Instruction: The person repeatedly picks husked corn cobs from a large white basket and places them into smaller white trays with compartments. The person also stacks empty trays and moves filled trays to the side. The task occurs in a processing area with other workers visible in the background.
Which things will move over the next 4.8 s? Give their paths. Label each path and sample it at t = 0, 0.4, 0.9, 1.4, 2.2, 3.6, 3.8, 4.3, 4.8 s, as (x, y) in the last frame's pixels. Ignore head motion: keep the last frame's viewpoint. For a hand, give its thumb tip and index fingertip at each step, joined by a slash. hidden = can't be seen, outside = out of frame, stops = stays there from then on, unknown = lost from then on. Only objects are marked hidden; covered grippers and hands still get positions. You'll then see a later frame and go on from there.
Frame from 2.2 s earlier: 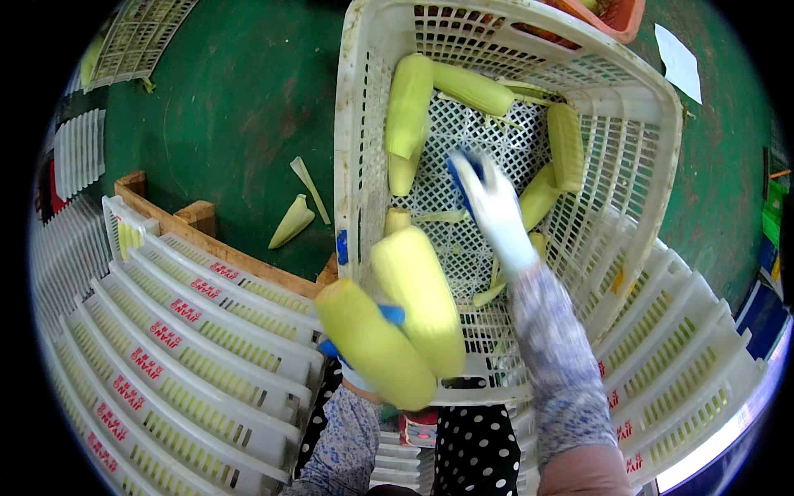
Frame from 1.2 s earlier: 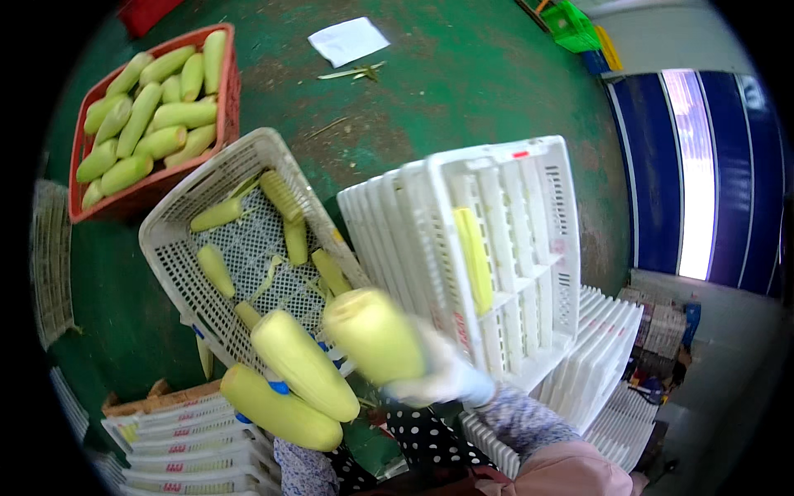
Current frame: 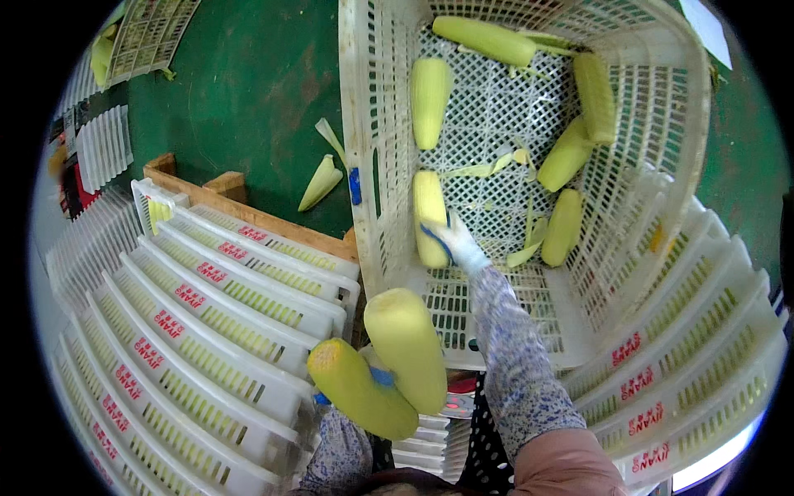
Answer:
husked corn cob: (362, 391) (378, 373) outside hidden outside stops
husked corn cob: (407, 348) (427, 341) outside hidden hidden hidden hidden hidden hidden
husked corn cob: (431, 218) (545, 313) outside hidden hidden hidden hidden hidden hidden
husked corn cob: (562, 227) (562, 227) (562, 227) hidden hidden (451, 274) (459, 282) (413, 294) (366, 315)
husked corn cob: (595, 97) (595, 97) (595, 97) (595, 97) (595, 97) (595, 97) (600, 79) (472, 269) (429, 273)
husked corn cob: (566, 154) (566, 154) (566, 154) (566, 154) (566, 154) (566, 154) (566, 154) (566, 154) (482, 84)
left hand: (313, 379)/(373, 347) (325, 363)/(395, 333) unknown
right hand: (427, 227)/(439, 211) (575, 314)/(514, 300) outside unknown

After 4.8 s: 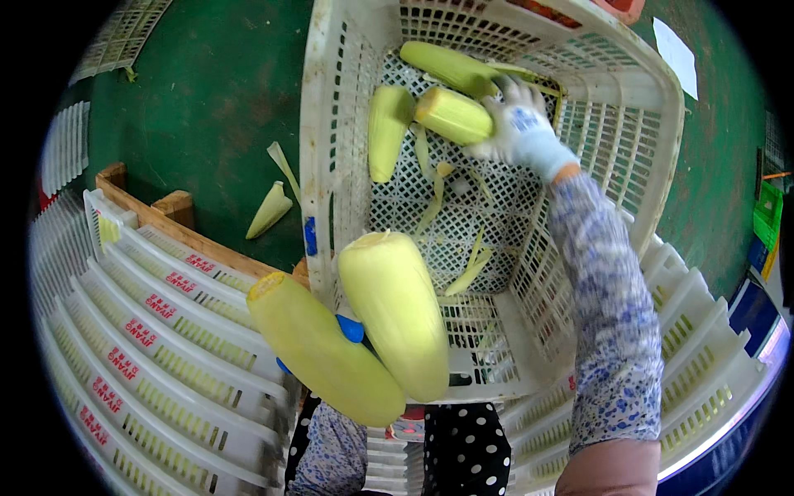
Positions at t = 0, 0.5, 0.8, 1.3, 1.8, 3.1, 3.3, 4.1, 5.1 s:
husked corn cob: (395, 315) (370, 315) (388, 368) hidden hidden hidden hidden hidden hidden
husked corn cob: (454, 115) (438, 146) (551, 331) hidden hidden hidden hidden hidden hidden
husked corn cob: (449, 68) (465, 109) (520, 286) hidden hidden hidden hidden hidden hidden
husked corn cob: (388, 131) (388, 131) (388, 131) (388, 131) hidden (371, 115) (400, 112) hidden hidden
large white plastic basket: (478, 192) (478, 192) (478, 192) (478, 192) (478, 192) (456, 186) (475, 199) (578, 404) hidden
left hand: (300, 331)/(354, 285) (290, 342)/(342, 298) (289, 393)/(348, 346) unknown
right hand: (472, 156)/(488, 103) (464, 177)/(490, 135) (546, 311)/(526, 288) unknown

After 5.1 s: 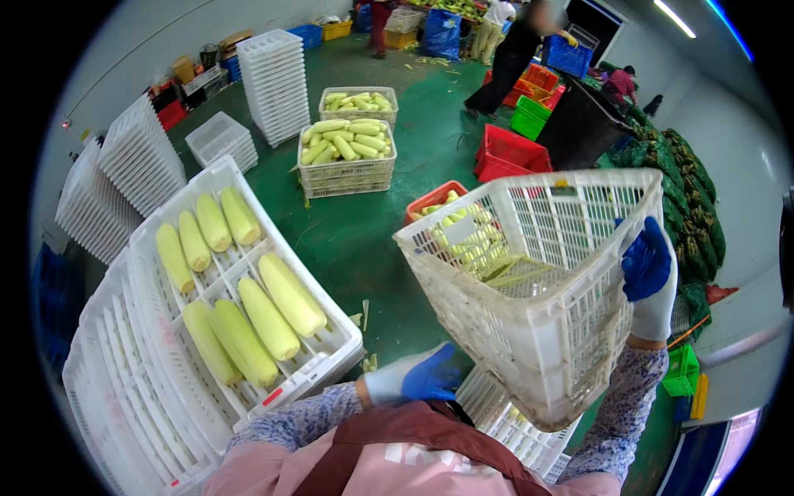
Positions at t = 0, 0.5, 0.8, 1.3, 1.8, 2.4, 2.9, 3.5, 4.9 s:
large white plastic basket: (540, 285) (543, 200) (536, 162) (503, 102) (481, 84) hidden hidden hidden hidden
orange basket of corn: (447, 217) (447, 217) (447, 217) (447, 217) (447, 217) (472, 243) (465, 256) (460, 296) (460, 320)
husked corn cob: hidden hidden hidden hidden (504, 234) (504, 234) (504, 234) (504, 234) (413, 353)
husked corn cob: hidden hidden hidden hidden (484, 238) (484, 238) (484, 238) (484, 238) (441, 327)
left hand: (439, 354)/(458, 356) (521, 284)/(523, 262) (542, 220)/(542, 209) (515, 142)/(516, 138) (468, 148)/(476, 152) (475, 293)/(470, 293) (439, 305)/(432, 300) (405, 318)/(401, 314) (411, 329)/(426, 341)
right hand: (654, 241)/(645, 219) (613, 167)/(597, 155) (577, 122)/(564, 124) (533, 70)/(530, 72) (534, 185)/(533, 186) (519, 252)/(521, 251) (514, 282)/(518, 282) (489, 344)/(493, 348) (442, 338)/(457, 331)

